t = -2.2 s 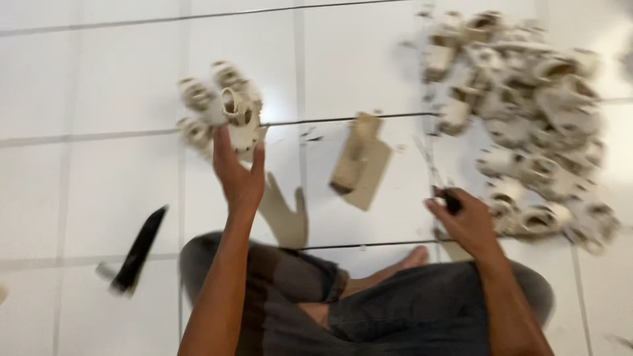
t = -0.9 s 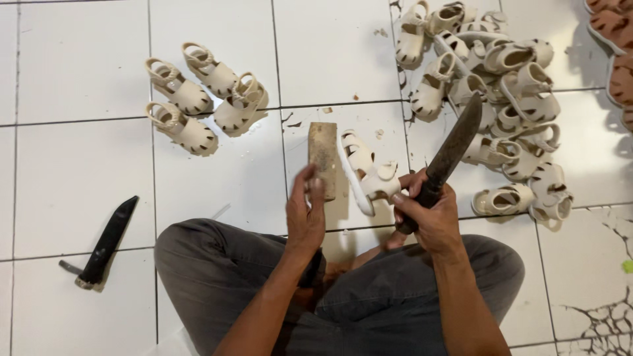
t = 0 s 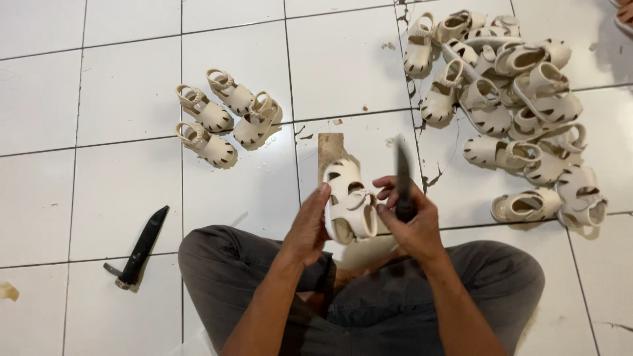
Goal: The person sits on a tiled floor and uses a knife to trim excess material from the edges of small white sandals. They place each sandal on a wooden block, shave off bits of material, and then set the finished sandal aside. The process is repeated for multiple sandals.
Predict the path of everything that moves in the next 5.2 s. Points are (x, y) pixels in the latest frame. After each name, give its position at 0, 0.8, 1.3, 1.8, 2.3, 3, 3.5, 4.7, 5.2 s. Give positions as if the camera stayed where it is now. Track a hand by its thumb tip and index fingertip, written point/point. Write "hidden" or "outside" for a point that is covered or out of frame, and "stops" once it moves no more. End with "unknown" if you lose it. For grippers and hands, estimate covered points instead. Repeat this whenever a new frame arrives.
knife with dark handle: (404, 180) (406, 173) (400, 174) (388, 174) (384, 201) (356, 187) (359, 186) (345, 204) (345, 205)
small white sandal: (348, 201) (335, 195) (345, 207) (352, 204) (350, 204) (338, 217) (335, 212) (329, 211) (328, 209)
left hand: (325, 186)/(345, 187) (337, 219)/(324, 188) (331, 223)/(310, 198) (352, 217)/(340, 214) (350, 217)/(342, 219) (325, 196)/(323, 199) (330, 196)/(312, 185) (331, 201)/(316, 185) (329, 201)/(318, 187)
right hand: (377, 209)/(390, 207) (374, 198)/(388, 204) (367, 205)/(386, 207) (360, 209)/(380, 210) (360, 208)/(374, 204) (341, 217)/(359, 211) (346, 211)/(365, 203) (351, 210)/(362, 212) (356, 215)/(367, 211)

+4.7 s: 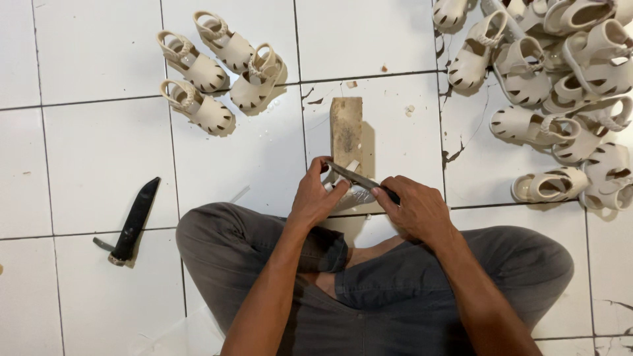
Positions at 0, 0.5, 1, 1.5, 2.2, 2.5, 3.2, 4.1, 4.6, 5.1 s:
right hand: (374, 191)/(384, 191) (379, 196)/(390, 192) (382, 199)/(394, 192) (382, 198)/(395, 189) (387, 197)/(398, 189) (389, 197)/(401, 188) (386, 191)/(397, 182) (383, 191)/(395, 182) (380, 189)/(392, 180) (384, 188)/(397, 178)

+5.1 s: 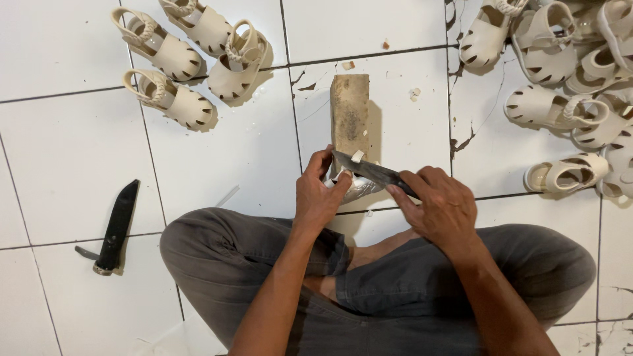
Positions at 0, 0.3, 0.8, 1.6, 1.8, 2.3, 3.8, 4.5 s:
knife with dark handle: (376, 173) (368, 168) (367, 167) (375, 172) (365, 167) (364, 165) (403, 169) (421, 182)
small white sandal: (352, 184) (351, 184) (351, 183) (355, 185) (352, 185) (352, 184) (367, 181) (379, 224)
left hand: (348, 174)/(334, 149) (347, 173)/(336, 153) (348, 174)/(335, 154) (351, 169)/(333, 149) (350, 170)/(335, 153) (350, 168)/(337, 154) (361, 164)/(343, 148) (388, 238)/(370, 198)
right hand: (389, 188)/(403, 176) (382, 184)/(394, 173) (381, 182)/(391, 174) (388, 187)/(397, 171) (379, 182)/(390, 166) (374, 179)/(386, 164) (421, 184)/(426, 181) (400, 213)/(391, 187)

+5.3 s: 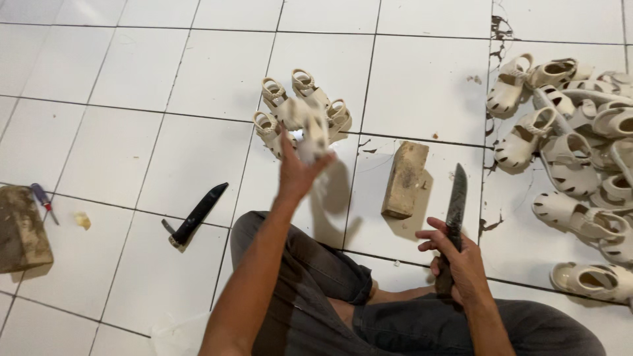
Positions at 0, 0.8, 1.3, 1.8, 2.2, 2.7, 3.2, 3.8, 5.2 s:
knife with dark handle: (454, 227) (582, 279) (527, 209) (482, 211) (477, 216) (468, 209) (425, 193) (430, 201) (421, 229)
small white sandal: (308, 131) (291, 100) stops
small white sandal: (591, 282) (595, 289) (443, 231) (426, 230) (429, 223) (418, 222) (363, 186) (382, 218) (381, 213)
left hand: (333, 156)/(281, 127) (392, 245)/(391, 215) (427, 225)/(435, 218) (411, 226)/(407, 211) (419, 233)/(414, 230) (416, 234)/(410, 237) (353, 179)/(361, 184) (394, 202)/(389, 197) (394, 207)/(383, 180)
right hand: (434, 234)/(429, 223) (572, 288)/(588, 284) (478, 227)/(494, 234) (438, 229)/(456, 233) (433, 230)/(450, 237) (427, 225)/(443, 229) (404, 210)/(419, 216) (413, 222)/(422, 217) (430, 251)/(442, 236)

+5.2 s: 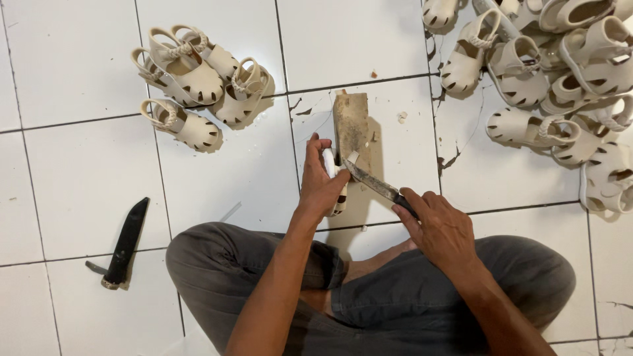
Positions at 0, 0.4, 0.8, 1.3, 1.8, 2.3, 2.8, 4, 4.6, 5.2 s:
knife with dark handle: (382, 188) (381, 187) (381, 185) (385, 187) (380, 185) (381, 183) (387, 189) (372, 176) (378, 178) (370, 170)
right hand: (396, 209)/(405, 190) (395, 208)/(404, 188) (398, 209)/(406, 188) (398, 211)/(407, 189) (396, 205)/(403, 184) (395, 205)/(403, 184) (401, 210)/(408, 189) (386, 197)/(394, 177) (393, 200)/(402, 178) (382, 192)/(391, 171)

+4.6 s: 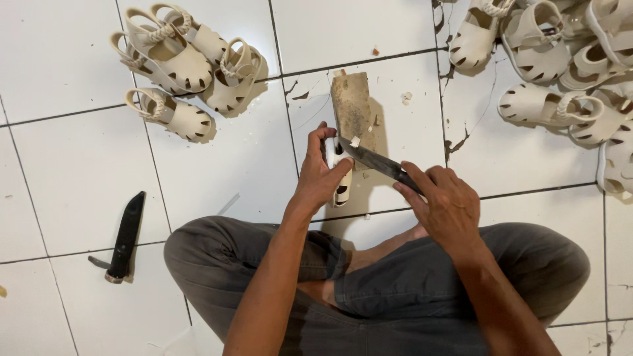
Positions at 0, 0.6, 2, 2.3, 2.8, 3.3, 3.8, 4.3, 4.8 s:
knife with dark handle: (381, 164) (372, 156) (402, 164) (403, 168) (400, 166) (393, 160) (409, 162) (434, 132) (436, 117)
small white sandal: (340, 171) (339, 169) (347, 173) (347, 171) (347, 171) (347, 171) (348, 169) (322, 174) (268, 167)
left hand: (351, 162)/(334, 133) (351, 159)/(333, 130) (356, 156)/(338, 139) (361, 150)/(332, 130) (360, 154)/(332, 134) (360, 154)/(333, 132) (360, 154)/(331, 134) (308, 175)/(301, 145) (223, 152)/(256, 134)
right hand: (397, 187)/(405, 164) (385, 179)/(394, 156) (421, 181)/(425, 172) (424, 187)/(431, 172) (422, 186)/(432, 166) (415, 180)/(426, 158) (424, 181)/(433, 159) (443, 153)/(449, 141) (447, 140)/(452, 132)

